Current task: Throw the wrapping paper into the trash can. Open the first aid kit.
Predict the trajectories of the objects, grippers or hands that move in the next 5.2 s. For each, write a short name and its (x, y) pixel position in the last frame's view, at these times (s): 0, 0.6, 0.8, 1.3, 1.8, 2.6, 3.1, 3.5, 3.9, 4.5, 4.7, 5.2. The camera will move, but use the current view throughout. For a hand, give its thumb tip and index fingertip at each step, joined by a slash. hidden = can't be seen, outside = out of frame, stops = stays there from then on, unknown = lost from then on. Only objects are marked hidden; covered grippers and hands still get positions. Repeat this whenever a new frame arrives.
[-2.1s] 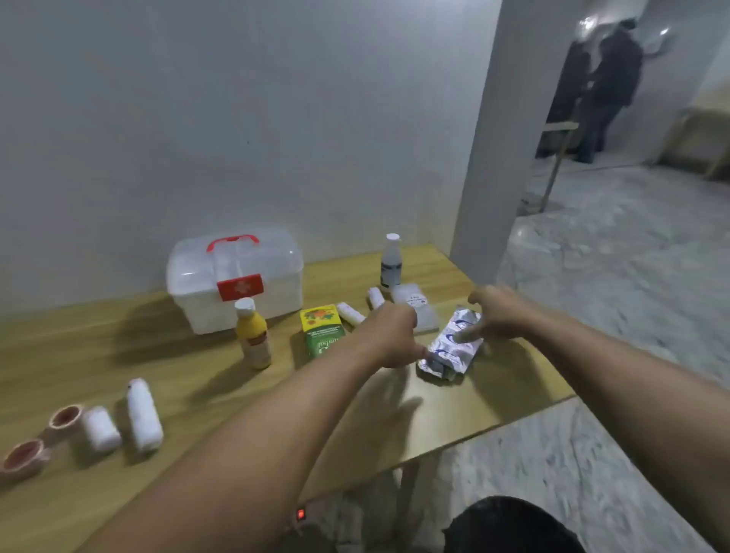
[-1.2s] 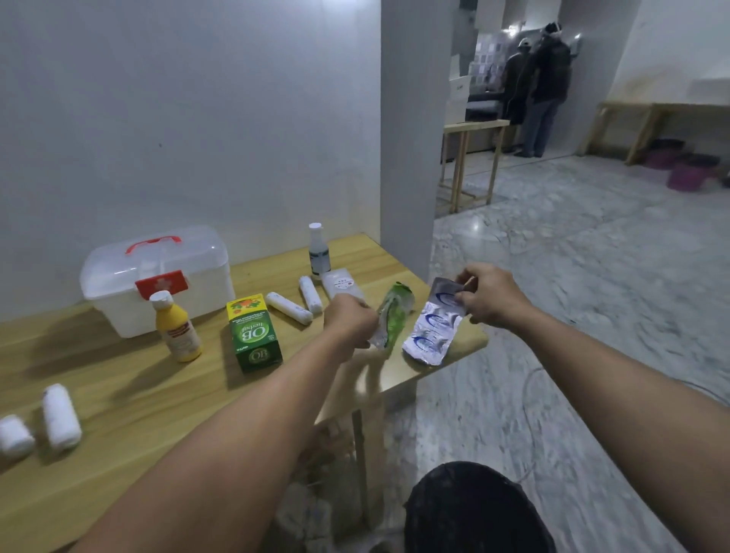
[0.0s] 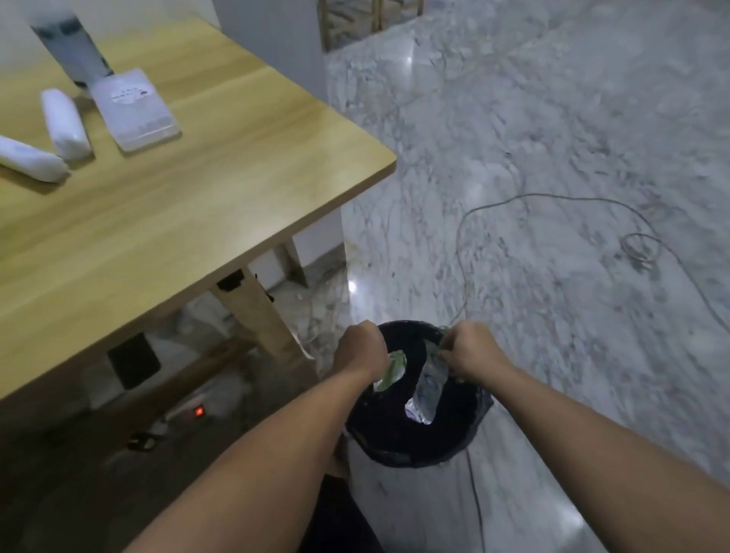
silver foil wrapper: (428, 385) (401, 403) (401, 403) (401, 403) hidden hidden hidden hidden hidden hidden hidden hidden
left hand: (380, 354)/(381, 352) (384, 331)/(371, 322) (392, 308)/(370, 293) (315, 252)/(252, 196) unknown
right hand: (446, 352)/(442, 357) (429, 326)/(432, 313) (429, 306)/(433, 288) (383, 222)/(374, 168) outside outside outside outside outside unknown

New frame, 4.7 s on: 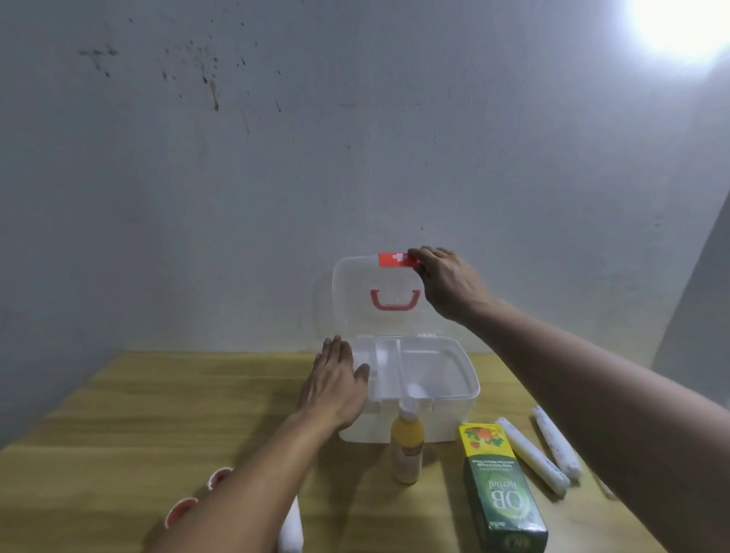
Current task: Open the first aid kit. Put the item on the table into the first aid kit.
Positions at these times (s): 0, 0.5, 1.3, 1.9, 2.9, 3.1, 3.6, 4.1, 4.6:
green and yellow medicine box: (503, 488) (503, 488) (539, 485) (445, 366) (418, 379) (417, 379) (414, 379) (421, 385) (421, 385)
flat clear plastic case: (605, 485) (605, 485) (605, 485) (605, 485) (605, 485) (605, 485) (605, 485) (605, 485) (612, 453)
left hand: (363, 360)/(341, 335) (366, 358)/(346, 337) (404, 364)/(378, 330) (379, 362)/(366, 331) (383, 361)/(378, 334) (382, 361)/(378, 334) (382, 361)/(378, 334) (385, 357)/(381, 330) (409, 358)/(398, 332)
right hand: (417, 261)/(412, 248) (432, 315)/(426, 282) (531, 503)/(556, 468) (446, 367)/(444, 339) (429, 385)/(428, 375) (429, 382)/(426, 374) (432, 375)/(417, 371) (525, 365)/(509, 371) (616, 487)/(637, 464)

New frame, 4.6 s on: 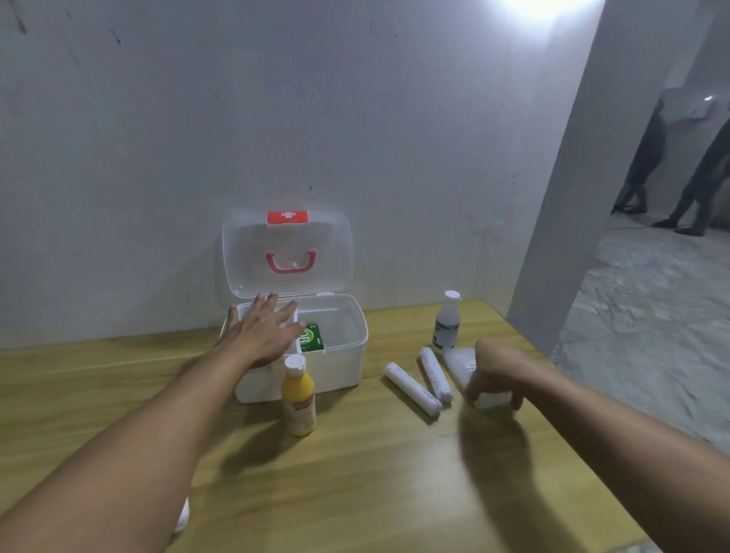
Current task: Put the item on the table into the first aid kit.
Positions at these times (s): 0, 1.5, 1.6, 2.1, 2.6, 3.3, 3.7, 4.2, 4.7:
flat clear plastic case: (473, 376) (307, 327) (308, 327) (309, 328) (309, 328) hidden hidden hidden hidden
clear bottle with white cap: (447, 323) (447, 323) (447, 323) (441, 328) (433, 300) (313, 329) (308, 331) stops
yellow bottle with white cap: (299, 397) (299, 397) (299, 397) (299, 397) (299, 397) (299, 397) (299, 397) (297, 399) (340, 323)
left hand: (303, 320)/(294, 296) (273, 324)/(283, 294) (275, 324)/(283, 295) (276, 323)/(291, 296) (274, 325)/(291, 295) (274, 326)/(289, 294) (277, 325)/(291, 296) (290, 325)/(291, 298) (278, 324)/(292, 298)
right hand: (474, 402)/(489, 382) (310, 335)/(312, 316) (312, 336)/(309, 315) (436, 291)/(429, 285) (440, 279)/(428, 264) (310, 329)/(305, 310) (302, 335)/(304, 306) (297, 378)/(282, 353) (337, 292)/(335, 274)

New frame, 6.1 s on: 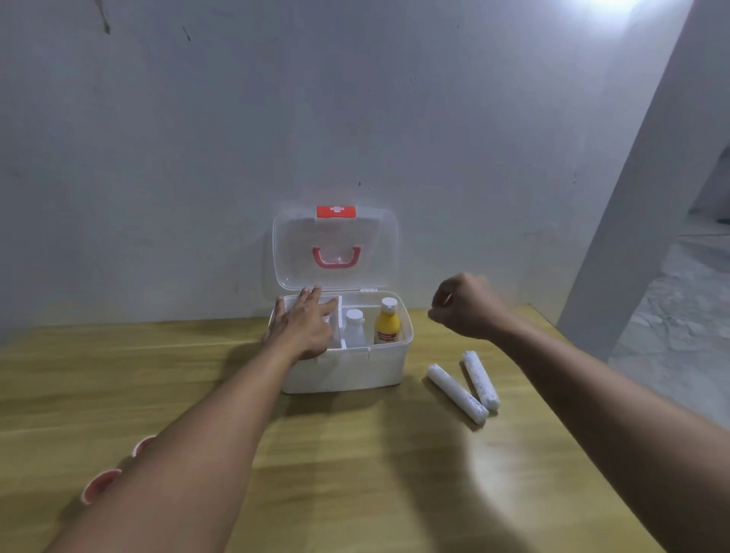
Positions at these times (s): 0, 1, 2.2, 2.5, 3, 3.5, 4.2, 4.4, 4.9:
pair of long white bandage rolls: (469, 388) (466, 377) (369, 332) hidden hidden hidden hidden hidden hidden
long and short white gauze rolls: hidden hidden hidden (209, 477) (209, 477) (209, 487) (262, 310) (300, 301) (314, 289)
left hand: (318, 320)/(334, 291) (320, 320)/(334, 291) (316, 308)/(327, 282) (289, 292)/(297, 277) (201, 396)/(218, 383) (235, 462)/(215, 445) (248, 321)/(252, 317) (290, 311)/(292, 303) (323, 296)/(302, 298)
right hand: (432, 311)/(435, 310) (441, 348)/(429, 337) (395, 313)/(382, 303) (344, 300)/(356, 285) (346, 308)/(356, 298) stops

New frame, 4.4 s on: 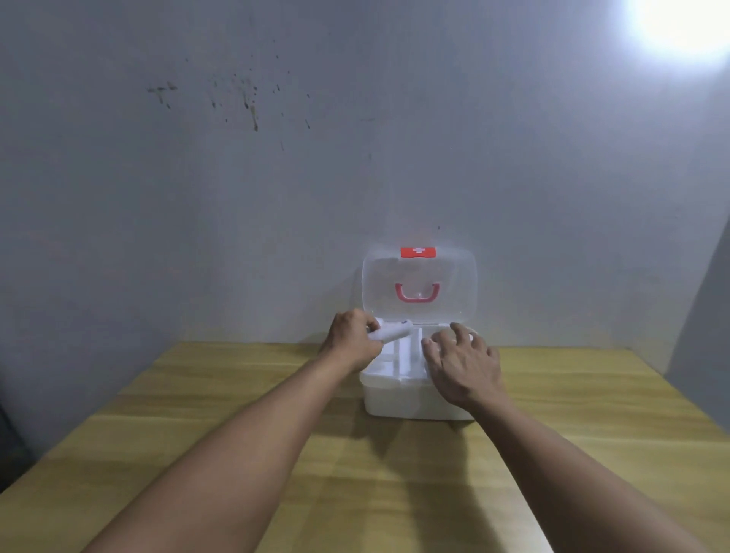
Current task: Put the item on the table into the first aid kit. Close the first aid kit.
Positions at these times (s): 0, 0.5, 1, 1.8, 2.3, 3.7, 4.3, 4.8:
long and short white gauze rolls: (386, 332) (398, 322) (398, 348) stops
pair of red and white tape rolls: (249, 463) (249, 463) (249, 463) (249, 463) (278, 437) (386, 365) (380, 362) (380, 362)
left hand: (377, 340)/(379, 333) (405, 329)/(387, 330) (402, 346)/(386, 333) (278, 461)/(264, 413) (285, 435)/(284, 435) (390, 360)/(379, 338) (377, 285)/(368, 270) (379, 286)/(384, 272)
right hand: (428, 340)/(435, 338) (430, 336)/(435, 336) (431, 336)/(436, 337) (429, 337)/(441, 337) (430, 337)/(439, 337) (431, 336)/(440, 337) (430, 337)/(438, 334) (443, 299)/(457, 282)

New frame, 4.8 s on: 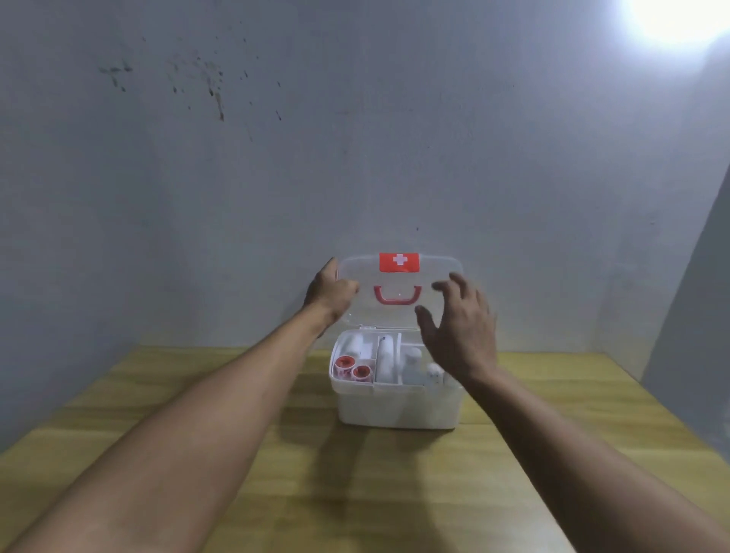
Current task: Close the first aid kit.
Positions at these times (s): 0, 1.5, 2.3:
translucent first aid kit with red latch: (398, 342) (397, 375) (398, 375)
left hand: (354, 289)/(359, 274) (389, 398)/(371, 336) (385, 389)/(370, 340)
right hand: (420, 305)/(435, 286) (413, 394)/(425, 338) (412, 393)/(424, 342)

